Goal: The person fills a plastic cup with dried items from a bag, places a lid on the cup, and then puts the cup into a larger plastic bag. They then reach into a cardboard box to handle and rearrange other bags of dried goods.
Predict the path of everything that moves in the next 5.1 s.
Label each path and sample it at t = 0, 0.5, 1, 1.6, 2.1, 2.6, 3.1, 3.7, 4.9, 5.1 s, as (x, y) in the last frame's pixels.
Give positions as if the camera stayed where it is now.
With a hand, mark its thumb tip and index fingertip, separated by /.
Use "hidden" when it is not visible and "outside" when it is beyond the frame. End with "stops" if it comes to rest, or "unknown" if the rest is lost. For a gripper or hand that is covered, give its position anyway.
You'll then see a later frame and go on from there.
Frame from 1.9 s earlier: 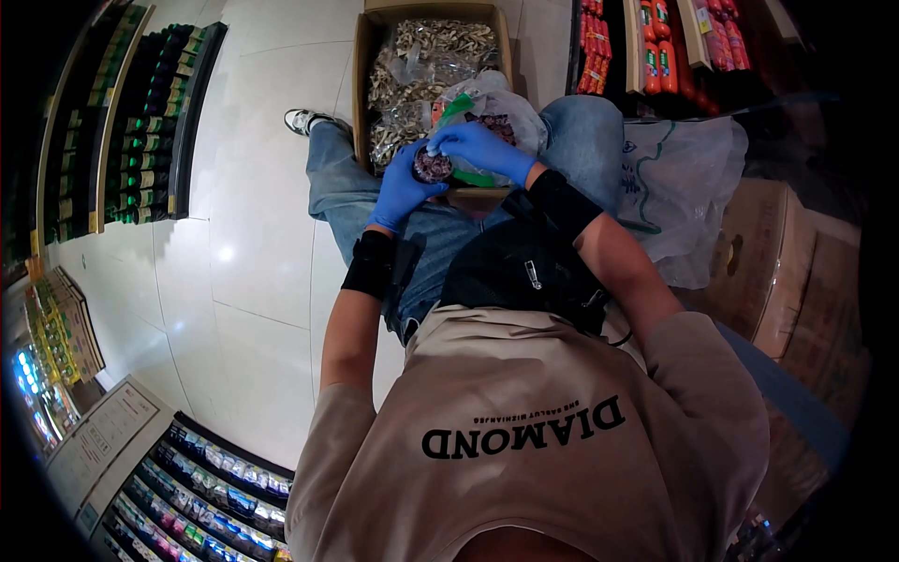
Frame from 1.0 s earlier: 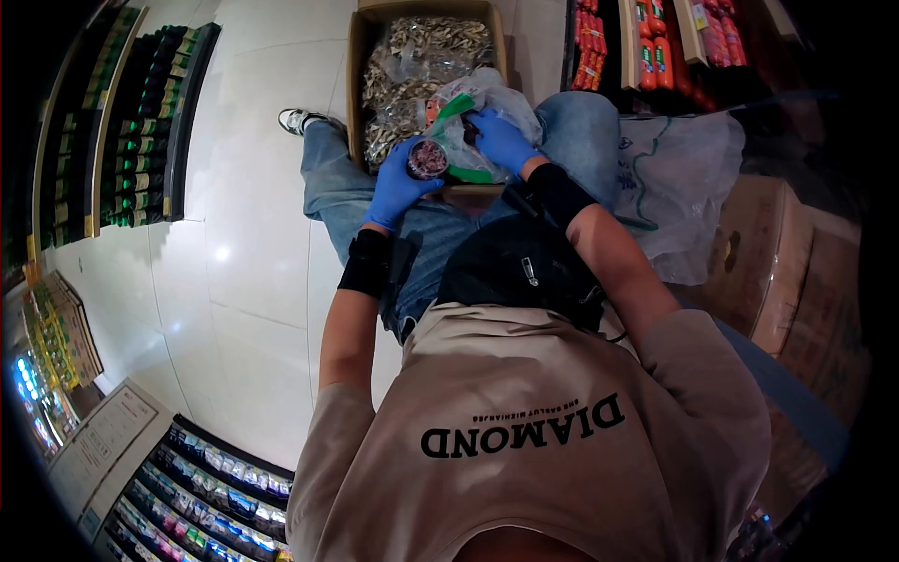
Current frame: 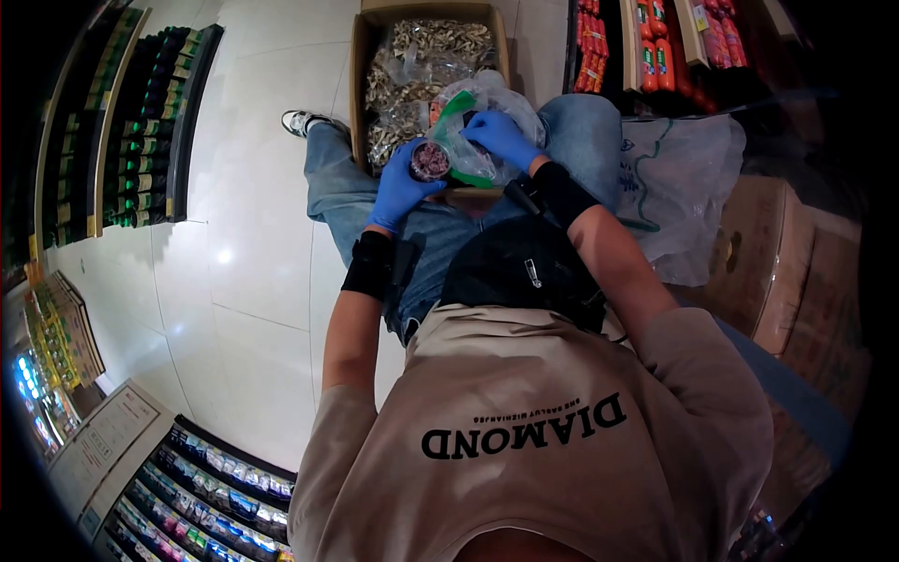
right hand: (462, 130)/(470, 132) (464, 118)/(464, 117) (444, 161)/(436, 147) (442, 146)/(440, 136) (442, 154)/(439, 141) (445, 150)/(436, 142) (442, 151)/(438, 143) (443, 146)/(443, 141) (437, 142)/(427, 136) (438, 140)/(418, 132)

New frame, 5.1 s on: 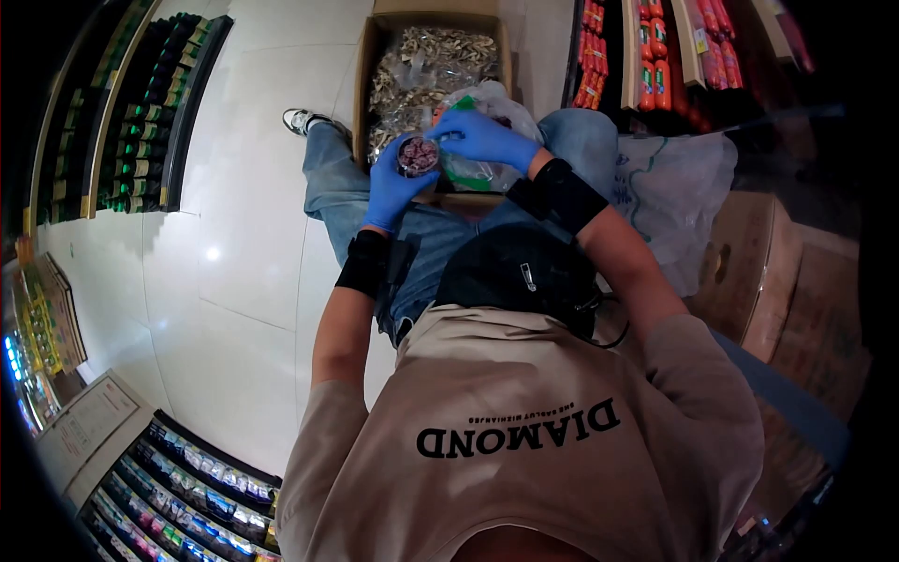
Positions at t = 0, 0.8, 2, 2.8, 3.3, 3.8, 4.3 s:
clear plastic cup of dark red dried fruit: (417, 157) (414, 159) (409, 157) (342, 150) (354, 146) (368, 142) (395, 149)
round translucent plastic lid: hidden hidden hidden hidden hidden (376, 69) (393, 142)
left hand: (436, 169)/(413, 136) (434, 170)/(412, 136) (432, 166)/(408, 133) (368, 138)/(326, 139) (377, 139)/(337, 133) (388, 141)/(350, 130) (413, 156)/(382, 129)
right hand: (441, 143)/(422, 135) (432, 157)/(405, 154) (428, 154)/(407, 149) (407, 20)/outside (405, 80)/(386, 68) (371, 81)/(370, 49) (403, 158)/(392, 118)

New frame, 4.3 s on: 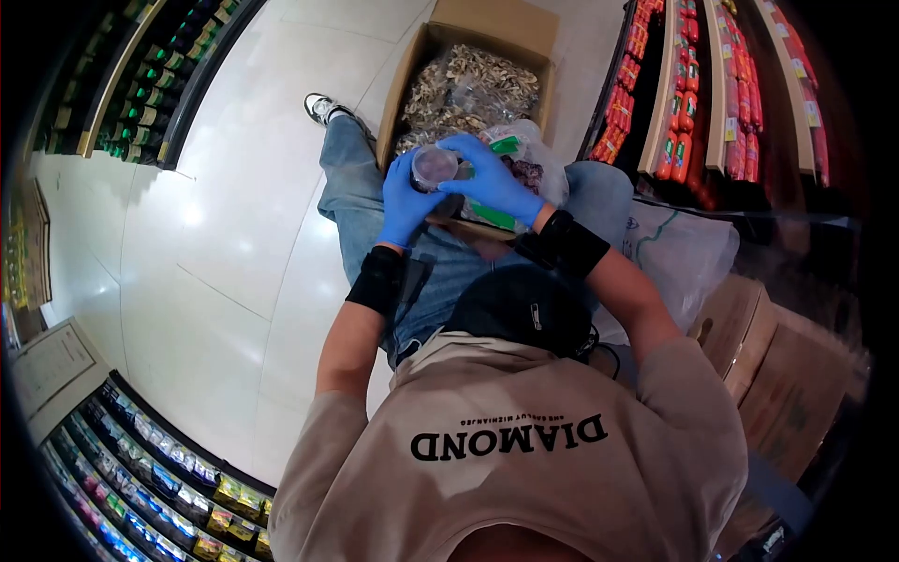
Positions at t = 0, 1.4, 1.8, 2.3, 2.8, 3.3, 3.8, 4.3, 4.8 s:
clear plastic cup of dark red dried fruit: (433, 171) (445, 187) (446, 188) (446, 186) (444, 191) (443, 182) (444, 180) (448, 184) (451, 186)
round translucent plastic lid: (435, 166) (449, 184) (451, 185) (452, 184) (447, 190) (452, 168) (452, 172) (455, 179) (461, 179)
left hand: (450, 183)/(424, 147) (458, 199)/(447, 165) (460, 199)/(448, 167) (460, 199)/(448, 166) (452, 203)/(444, 166) (458, 196)/(446, 164) (460, 192)/(442, 158) (463, 199)/(446, 160) (463, 200)/(451, 168)
right hand: (443, 185)/(440, 141) (452, 201)/(434, 165) (455, 201)/(433, 167) (456, 201)/(437, 165) (446, 205)/(426, 180) (439, 181)/(457, 161) (450, 190)/(445, 153) (456, 199)/(437, 155) (456, 196)/(451, 156)

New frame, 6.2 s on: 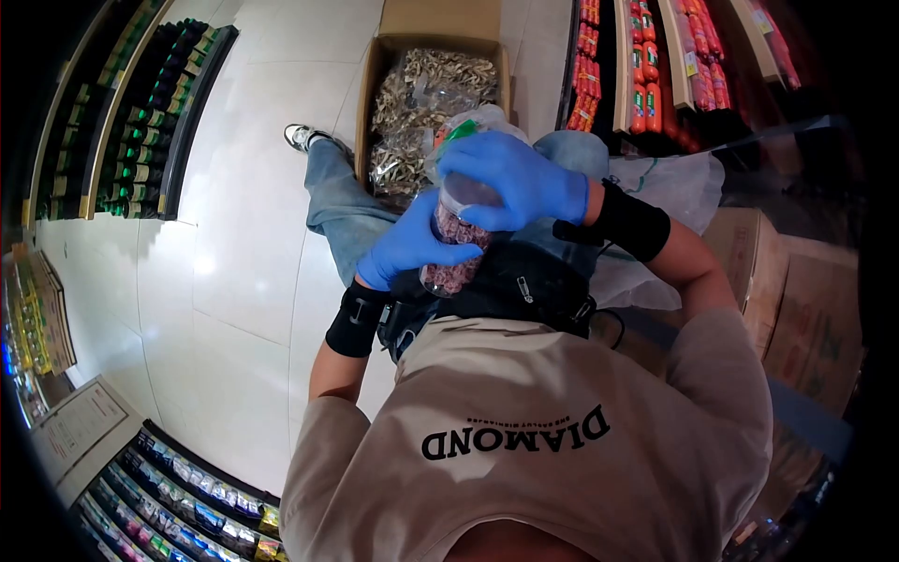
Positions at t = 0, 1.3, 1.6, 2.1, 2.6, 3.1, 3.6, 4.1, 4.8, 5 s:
clear plastic cup of dark red dried fruit: (454, 246) (617, 204) (750, 231) (674, 224) hidden hidden hidden hidden hidden hidden
round translucent plastic lid: (469, 192) (649, 201) (774, 247) (687, 221) hidden hidden hidden hidden hidden hidden
green-striped plastic bag of dried fruit: (475, 133) (475, 133) (475, 133) (475, 133) (475, 133) (475, 133) (475, 133) (475, 133) (482, 163) (480, 163)
large white plastic bag: (664, 207) (664, 207) (664, 207) (636, 223) (654, 223) (655, 221) (661, 206) stops
left hand: (477, 250)/(481, 195) (608, 247)/(618, 165) (654, 250)/(710, 227) (615, 225)/(642, 238) (617, 222)/(648, 233) (612, 217)/(648, 230) (586, 165)/(623, 159) (408, 203)/(414, 176) (404, 207)/(400, 174) (403, 197)/(394, 166)
right hand: (460, 211)/(452, 171) (634, 222)/(654, 163) (757, 237)/(783, 234) (678, 220)/(699, 217) (613, 197)/(619, 194) (626, 196)/(630, 195) (724, 205)/(714, 209) (500, 94)/(502, 97) (529, 104)/(517, 110) (527, 105)/(515, 110)

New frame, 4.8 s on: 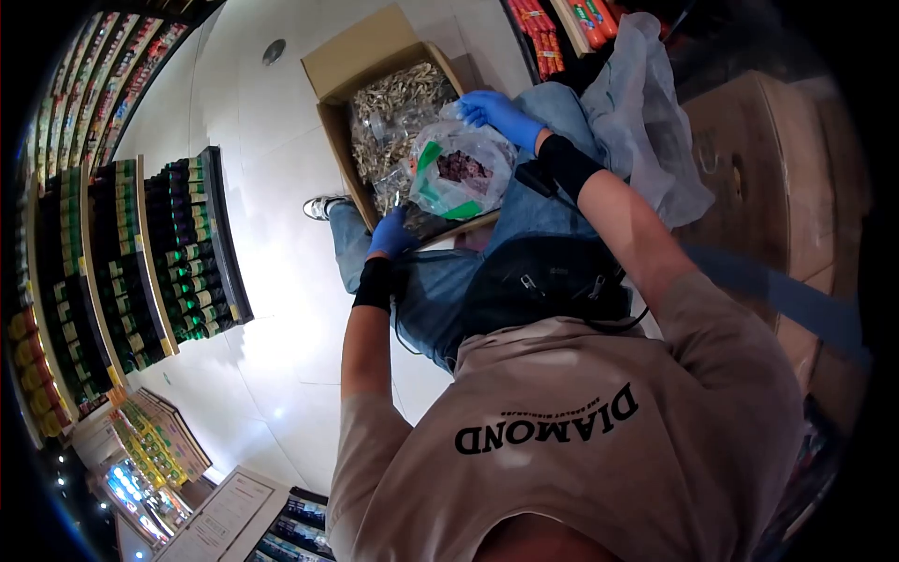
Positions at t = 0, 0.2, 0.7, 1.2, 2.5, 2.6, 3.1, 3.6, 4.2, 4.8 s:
clear plastic cup: (409, 216) (401, 213) (377, 203) (418, 195) (406, 212) (406, 208) (406, 209) (397, 201) (436, 209) (433, 208)
round clear plastic lid: hidden hidden (381, 177) (427, 159) (422, 79) (416, 83) (420, 81) (421, 94) stops
left hand: (420, 237)/(404, 209) (413, 231)/(393, 207) (395, 215)/(360, 194) (436, 211)/(400, 178) (410, 226)/(403, 188) (413, 225)/(405, 188) (416, 224)/(405, 188) (417, 223)/(394, 181) (447, 232)/(417, 178) (445, 230)/(425, 188)
right hand: (463, 94)/(458, 105) (463, 95)/(458, 105) (433, 110)/(432, 115) (420, 179)/(416, 148) (414, 91)/(409, 58) (414, 96)/(405, 65) (413, 87)/(402, 58) (453, 152)/(445, 153) (468, 166)/(461, 163) (442, 161)/(436, 163)

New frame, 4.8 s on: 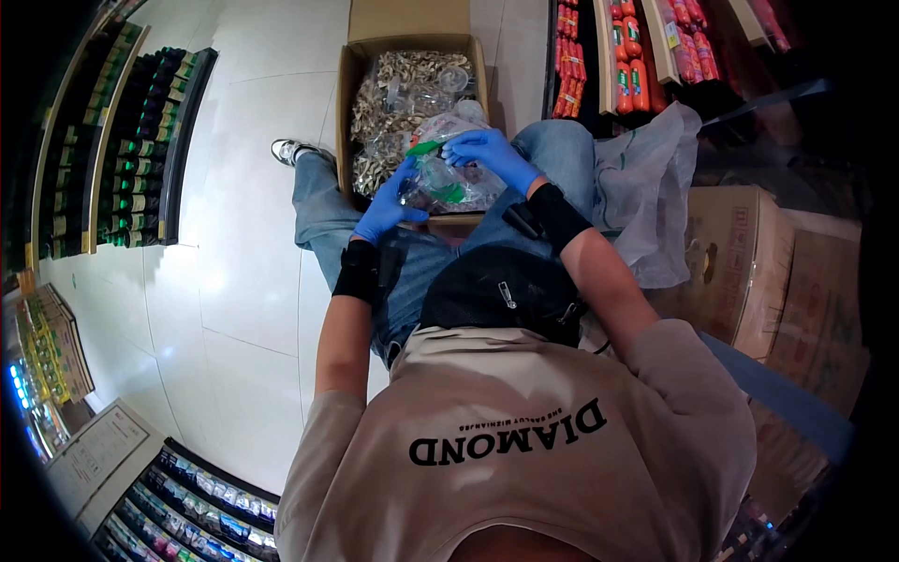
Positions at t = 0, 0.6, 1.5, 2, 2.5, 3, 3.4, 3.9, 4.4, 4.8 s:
right hand: (454, 147)/(446, 146) (476, 162)/(467, 157) (469, 160)/(470, 153) (448, 153)/(446, 148) (463, 158)/(457, 155) (470, 162)/(469, 157) (446, 156)/(445, 155) (476, 167)/(473, 166) (464, 158)/(467, 154) (447, 163)/(437, 147)

